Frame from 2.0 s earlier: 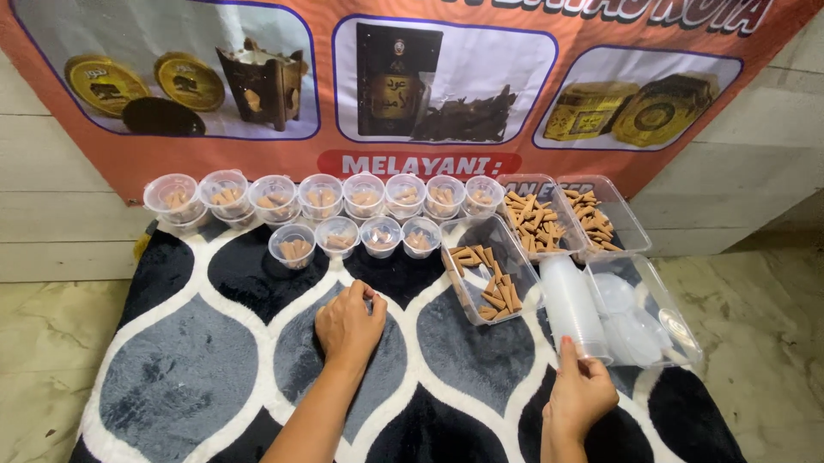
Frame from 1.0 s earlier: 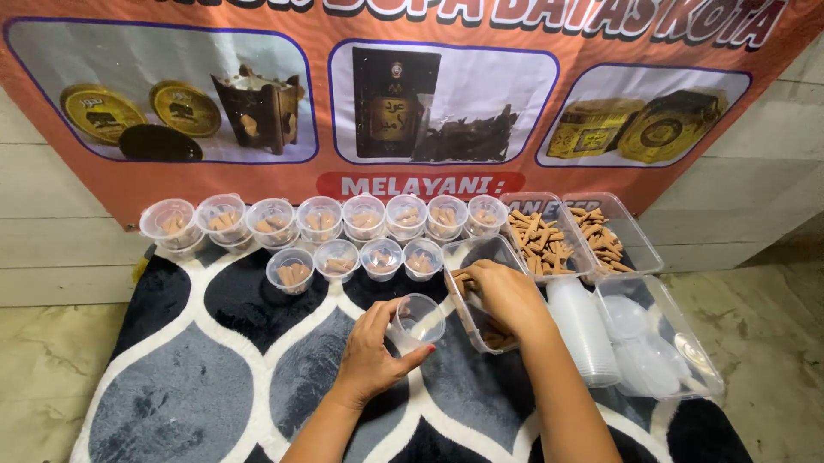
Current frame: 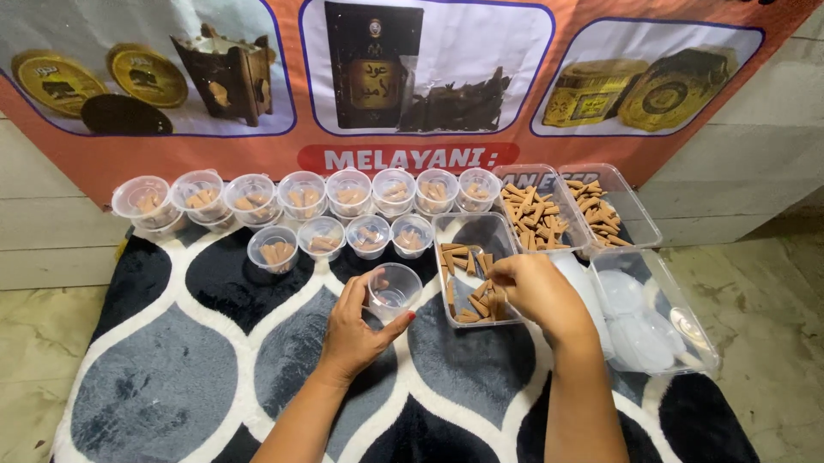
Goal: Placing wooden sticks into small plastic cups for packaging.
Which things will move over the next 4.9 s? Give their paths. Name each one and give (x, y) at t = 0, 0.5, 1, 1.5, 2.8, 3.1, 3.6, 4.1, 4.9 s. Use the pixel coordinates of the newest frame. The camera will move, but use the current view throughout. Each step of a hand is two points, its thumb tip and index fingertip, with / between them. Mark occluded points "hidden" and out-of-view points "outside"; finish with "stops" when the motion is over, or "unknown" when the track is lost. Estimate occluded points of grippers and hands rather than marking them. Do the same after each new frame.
small clear plastic cup: (393, 292) (395, 297) (404, 309) (404, 302) (408, 307) stops
left hand: (414, 314)/(383, 271) (416, 316)/(386, 273) (429, 331)/(401, 282) (423, 327)/(397, 281) (425, 331)/(399, 282) (429, 333)/(404, 284) (430, 335)/(407, 285) (424, 330)/(399, 280) (424, 334)/(398, 287)
right hand: (491, 286)/(491, 289) (488, 301)/(492, 293) (420, 305)/(415, 290) (431, 284)/(424, 291) (463, 287)/(464, 278) (424, 307)/(418, 309) (418, 307)/(410, 320) (499, 279)/(493, 284) (497, 282)/(492, 280)

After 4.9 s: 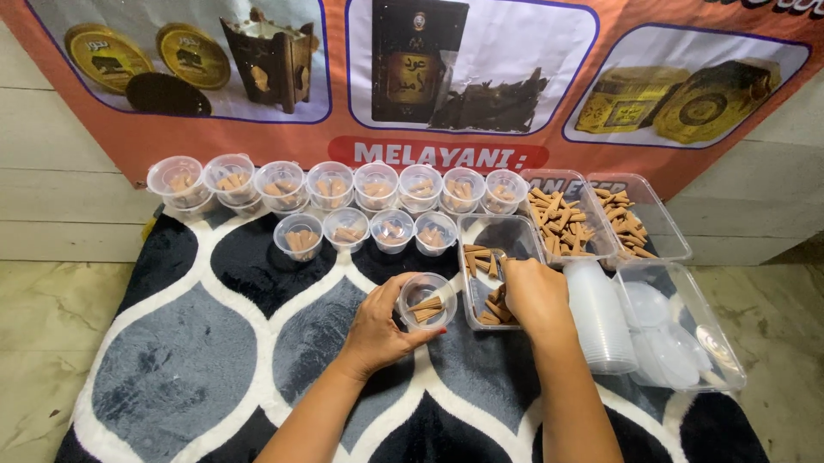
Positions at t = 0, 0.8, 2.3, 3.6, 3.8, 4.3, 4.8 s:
right hand: (518, 284)/(512, 282) (446, 300)/(435, 291) (499, 283)/(492, 290) (441, 303)/(438, 314) (445, 298)/(440, 314) (512, 299)/(510, 304) (514, 295)/(510, 298)

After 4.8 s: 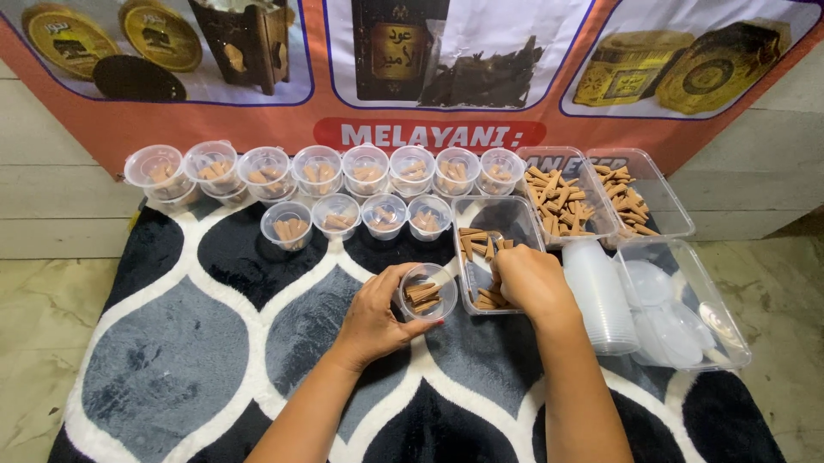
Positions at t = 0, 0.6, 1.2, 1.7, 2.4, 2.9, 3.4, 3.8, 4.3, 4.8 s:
right hand: (510, 279)/(507, 282) (469, 278)/(456, 291) (424, 286)/(426, 301) (440, 288)/(438, 307) (441, 300)/(439, 311) (441, 285)/(444, 297) (436, 282)/(442, 294) (437, 291)/(439, 306) (445, 291)/(451, 302) (431, 303)/(435, 308)

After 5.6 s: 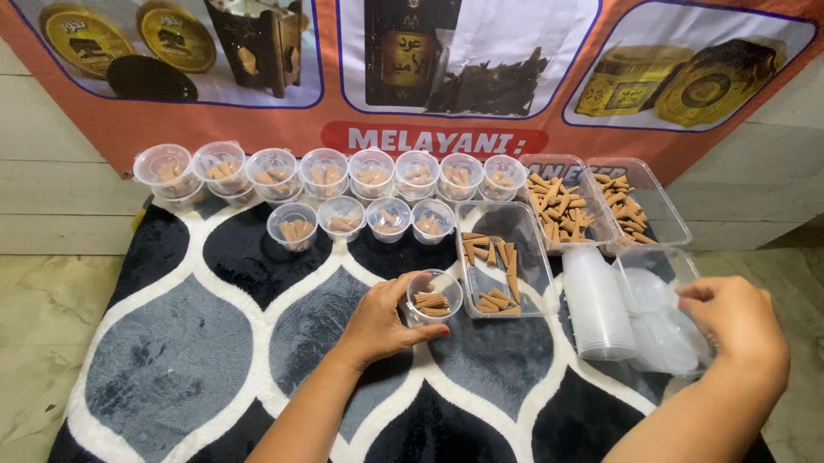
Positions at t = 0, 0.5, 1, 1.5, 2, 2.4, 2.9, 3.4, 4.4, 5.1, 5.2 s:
small clear plastic cup: (433, 298) (433, 298) (430, 294) (413, 283) (413, 285) (395, 268) (394, 266) (400, 270) (415, 288) (386, 281) (379, 275)
round clear plastic lid: (646, 289) (648, 285) (534, 252) (421, 278) (430, 279) (441, 275) (589, 309) hidden hidden hidden hidden
round clear plastic lid: hidden hidden hidden hidden hidden hidden hidden (660, 296) (418, 284) (385, 277) (378, 271)
left hand: (445, 333)/(432, 275) (445, 333)/(433, 275) (443, 328)/(428, 273) (426, 300)/(401, 251) (434, 307)/(412, 254) (421, 287)/(389, 246) (416, 285)/(384, 244) (422, 291)/(391, 248) (411, 314)/(417, 259) (377, 279)/(388, 253) (367, 274)/(374, 243)
right hand: (683, 306)/(679, 294) (669, 282)/(672, 281) (559, 242)/(560, 239) (444, 274)/(443, 269) (450, 261)/(445, 256) (468, 264)/(459, 256) (623, 297)/(590, 285) (694, 288)/(674, 267) (434, 261)/(417, 256) (403, 262)/(401, 242) (397, 264)/(406, 242)

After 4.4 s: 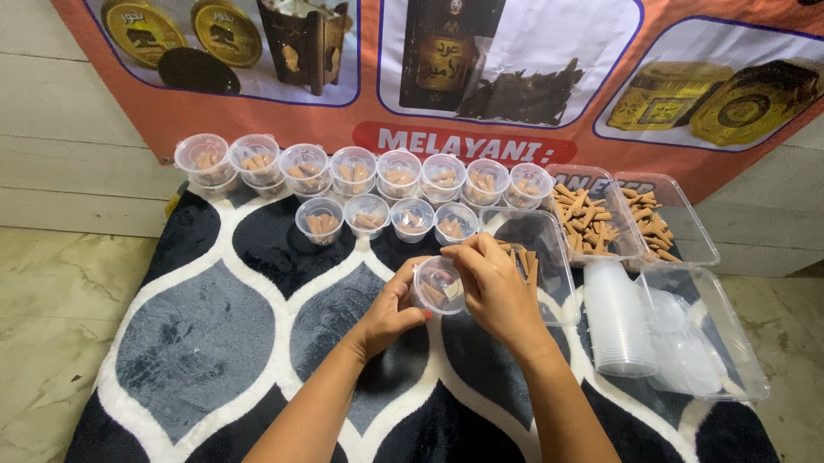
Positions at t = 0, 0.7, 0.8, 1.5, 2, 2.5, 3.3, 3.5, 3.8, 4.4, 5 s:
small clear plastic cup: (436, 288) (408, 279) (402, 273) (395, 275) (394, 276) (410, 262) (400, 273) (401, 272) (412, 261) (407, 261) (404, 266)
round clear plastic lid: (440, 284) (408, 275) (402, 269) (395, 272) (394, 272) (411, 258) (400, 269) (401, 269) (414, 257) (407, 258) (404, 263)
left hand: (430, 313)/(440, 260) (399, 277)/(411, 252) (390, 271)/(399, 242) (391, 251)/(391, 246) (393, 249)/(392, 247) (384, 255)/(385, 250) (370, 256)/(385, 249) (373, 255)/(386, 247) (397, 262)/(384, 253) (387, 263)/(384, 247) (382, 256)/(398, 238)
right hand: (457, 263)/(441, 257) (427, 262)/(426, 243) (421, 263)/(430, 242) (409, 271)/(405, 248) (405, 271)/(402, 247) (426, 257)/(425, 255) (408, 270)/(409, 252) (410, 268)/(413, 252) (424, 259)/(427, 252) (423, 260)/(429, 247) (414, 273)/(421, 245)

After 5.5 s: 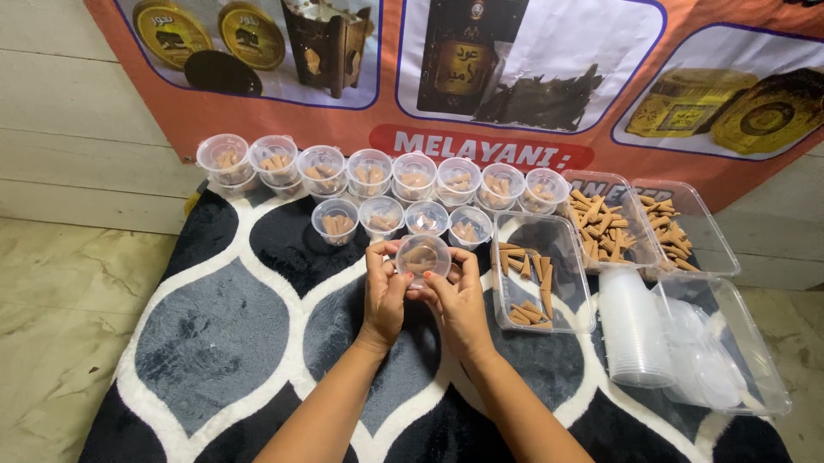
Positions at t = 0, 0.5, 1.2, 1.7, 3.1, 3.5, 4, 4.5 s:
small clear plastic cup: (422, 261) (425, 261) (425, 260) (438, 272) (443, 270) (444, 270) (435, 275) (437, 273)
round clear plastic lid: (424, 258) (425, 259) (427, 257) (439, 269) (444, 266) (445, 265) (436, 270) (437, 269)
left hand: (408, 276)/(399, 253) (415, 276)/(399, 246) (410, 263)/(404, 249) (423, 276)/(417, 259) (428, 273)/(425, 253) (430, 273)/(429, 253) (427, 266)/(431, 248) (419, 272)/(415, 248)
right hand: (425, 271)/(441, 249) (433, 266)/(444, 255) (435, 273)/(449, 261) (445, 284)/(458, 269) (456, 279)/(465, 255) (456, 279)/(467, 256) (449, 280)/(458, 270) (445, 283)/(459, 263)

